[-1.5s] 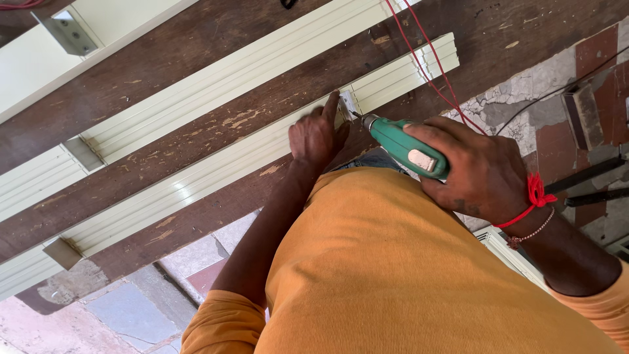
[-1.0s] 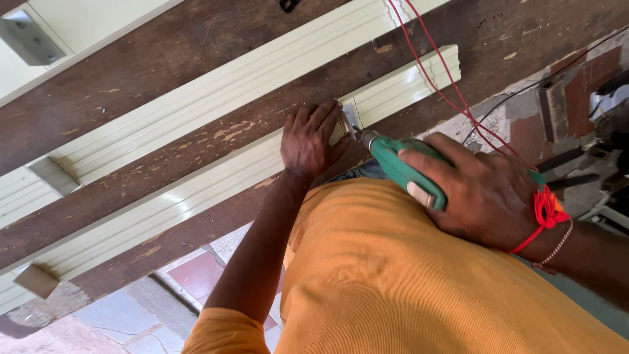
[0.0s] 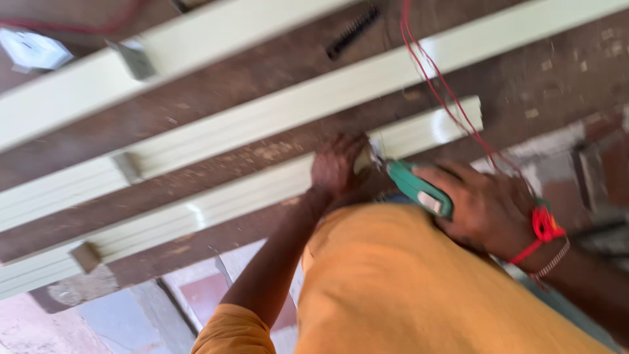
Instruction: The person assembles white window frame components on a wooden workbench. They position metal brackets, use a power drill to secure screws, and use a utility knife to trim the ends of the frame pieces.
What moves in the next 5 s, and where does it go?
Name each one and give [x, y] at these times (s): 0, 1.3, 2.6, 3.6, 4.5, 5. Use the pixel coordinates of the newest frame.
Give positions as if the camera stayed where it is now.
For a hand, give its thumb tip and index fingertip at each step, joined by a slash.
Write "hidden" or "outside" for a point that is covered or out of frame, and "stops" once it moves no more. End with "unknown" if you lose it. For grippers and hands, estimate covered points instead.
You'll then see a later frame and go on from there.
green power drill: [421, 189] [385, 158] [425, 163] [426, 156] [438, 182] [446, 182]
small metal screw: hidden hidden [348, 117] [364, 107] [381, 141] [376, 132]
left hand: [367, 170]/[367, 139] [237, 8]/[244, 18] [342, 119]/[332, 97] [352, 131]/[341, 105] [372, 159]/[354, 119] [368, 148]/[357, 121]
right hand: [422, 213]/[417, 169] [386, 189]/[387, 141] [426, 193]/[430, 138] [424, 181]/[436, 135] [441, 210]/[444, 164] [448, 211]/[456, 163]

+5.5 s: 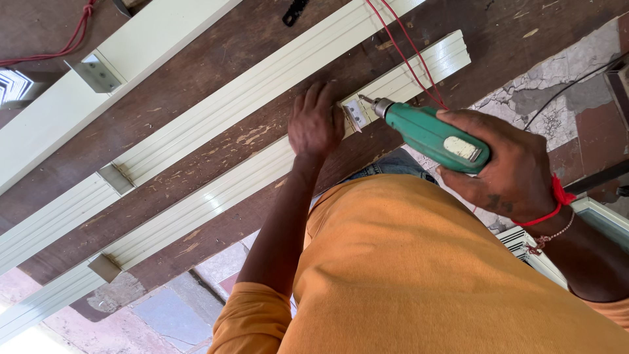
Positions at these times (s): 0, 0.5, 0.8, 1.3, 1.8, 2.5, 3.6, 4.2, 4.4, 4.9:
green power drill: [434, 138] [434, 134] [432, 133] [437, 133] [414, 118] [425, 122] [405, 125] [395, 134] stops
left hand: [335, 103]/[329, 84] [337, 108]/[326, 84] [338, 108]/[325, 82] [336, 105]/[324, 83] [336, 93]/[316, 101] [327, 87]/[319, 90] [333, 81]/[317, 76] stops
right hand: [438, 167]/[443, 111] [438, 165]/[444, 109] [438, 163]/[442, 108] [442, 163]/[447, 107] [419, 150]/[422, 97] [426, 155]/[435, 102] [409, 156]/[413, 103] [404, 158]/[402, 116] stops

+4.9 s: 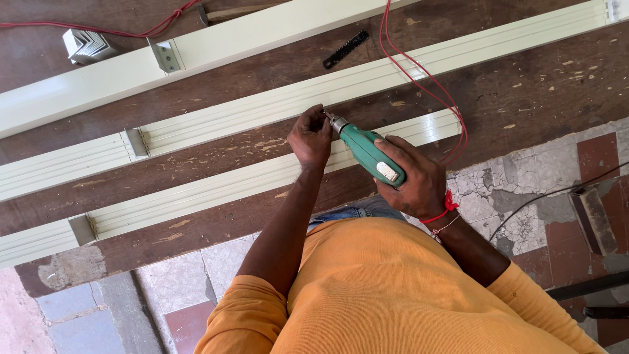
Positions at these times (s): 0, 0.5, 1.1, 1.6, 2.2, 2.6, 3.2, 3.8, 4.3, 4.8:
green power drill: [371, 155] [395, 143] [415, 169] [413, 172] [404, 177] [401, 181] [406, 169] [401, 157] [425, 105] outside
long grooved white frame profile: [231, 187] [231, 187] [231, 187] [231, 187] [231, 187] [231, 187] [231, 187] [231, 187] [231, 187] [214, 185]
small metal screw: [323, 111] [341, 90] [366, 134] [368, 134] [369, 133] hidden hidden hidden hidden hidden
left hand: [327, 118]/[319, 107] [341, 139]/[332, 108] [365, 151]/[336, 106] [362, 154]/[339, 112] [359, 164]/[346, 128] [356, 160]/[348, 134] [356, 162]/[348, 141] [361, 164]/[353, 139] [362, 162]/[354, 133] [362, 161]/[353, 131]
right hand: [378, 176]/[380, 139] [396, 168]/[408, 129] [430, 187]/[427, 146] [434, 190]/[427, 147] [421, 191]/[403, 149] [419, 188]/[395, 161] [424, 163]/[394, 156] [416, 168]/[387, 159] [442, 120]/[405, 75] outside

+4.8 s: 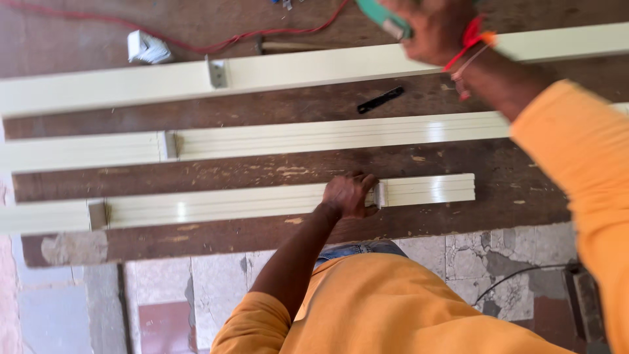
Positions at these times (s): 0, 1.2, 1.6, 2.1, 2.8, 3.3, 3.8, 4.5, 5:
green power drill: [383, 15] [379, 35] stops
long grooved white frame profile: [236, 204] [422, 198] [390, 209] [279, 216] [240, 248] [256, 255] [309, 222] [326, 208] [95, 202]
long grooved white frame profile: [295, 138] [295, 138] [295, 138] [279, 168] [242, 223] [255, 226] [309, 195] [322, 180] [45, 207]
left hand: [378, 209]/[374, 180] [363, 208]/[359, 176] [331, 233]/[328, 196] [372, 197]/[360, 158] [383, 229]/[363, 174] [332, 206]/[302, 179] [270, 191]/[263, 200] [278, 187]/[276, 202] unknown
right hand: [386, 33]/[374, 12] [529, 177]/[546, 164] [528, 210]/[535, 176] [409, 150]/[407, 119] [376, 210]/[362, 166] [436, 216]/[404, 169] [513, 204]/[495, 153] [446, 159]/[441, 113] outside

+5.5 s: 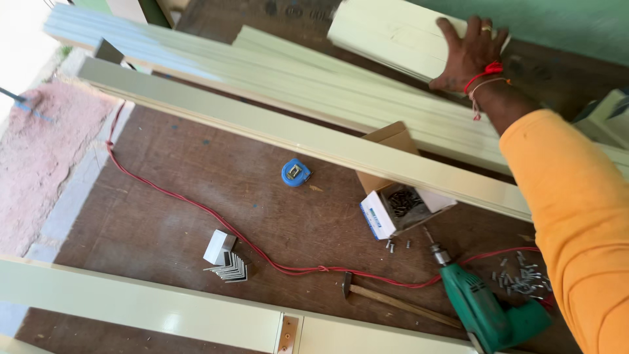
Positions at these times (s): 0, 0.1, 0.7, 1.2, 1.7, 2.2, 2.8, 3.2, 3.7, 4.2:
long grooved white frame profile: [15, 347] [15, 347] [15, 347] [15, 347] outside outside stops
stack of short white frame pieces: [408, 37] [413, 53] outside outside outside outside outside outside stops
left hand: [279, 341]/[272, 347] [279, 342]/[271, 348] outside outside outside outside outside outside outside outside
right hand: [439, 85]/[447, 21] [446, 95]/[444, 33] outside outside outside outside outside outside outside outside

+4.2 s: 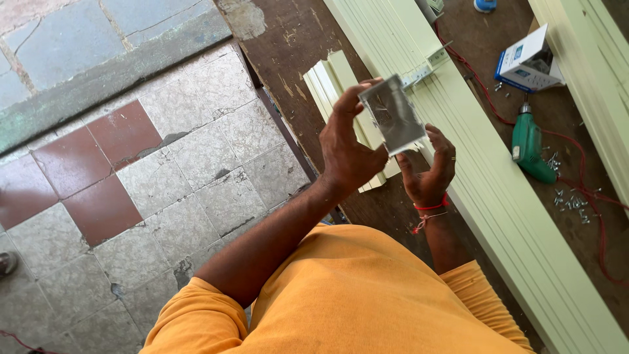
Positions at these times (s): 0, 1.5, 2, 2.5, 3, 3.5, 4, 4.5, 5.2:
long smooth white frame profile: [511, 172] [511, 172] [518, 161] [524, 164] [538, 142] [559, 134] stops
short white frame piece: [398, 123] [396, 116] [404, 113] [412, 110] [402, 99] [426, 104] [455, 107] [333, 234] [332, 246]
black blade knife: [535, 188] [535, 188] [535, 188] [535, 188] [535, 188] [526, 175] [513, 170] [519, 148] [440, 137]
left hand: [405, 132]/[364, 83] [401, 111]/[378, 81] unknown
right hand: [400, 152]/[432, 129] [557, 179]/[576, 164] [508, 219]/[555, 203] [533, 233]/[564, 229] [545, 207]/[560, 194] [520, 189]/[532, 183] [498, 164]/[512, 165] [517, 158]/[538, 149] [420, 130]/[440, 134]

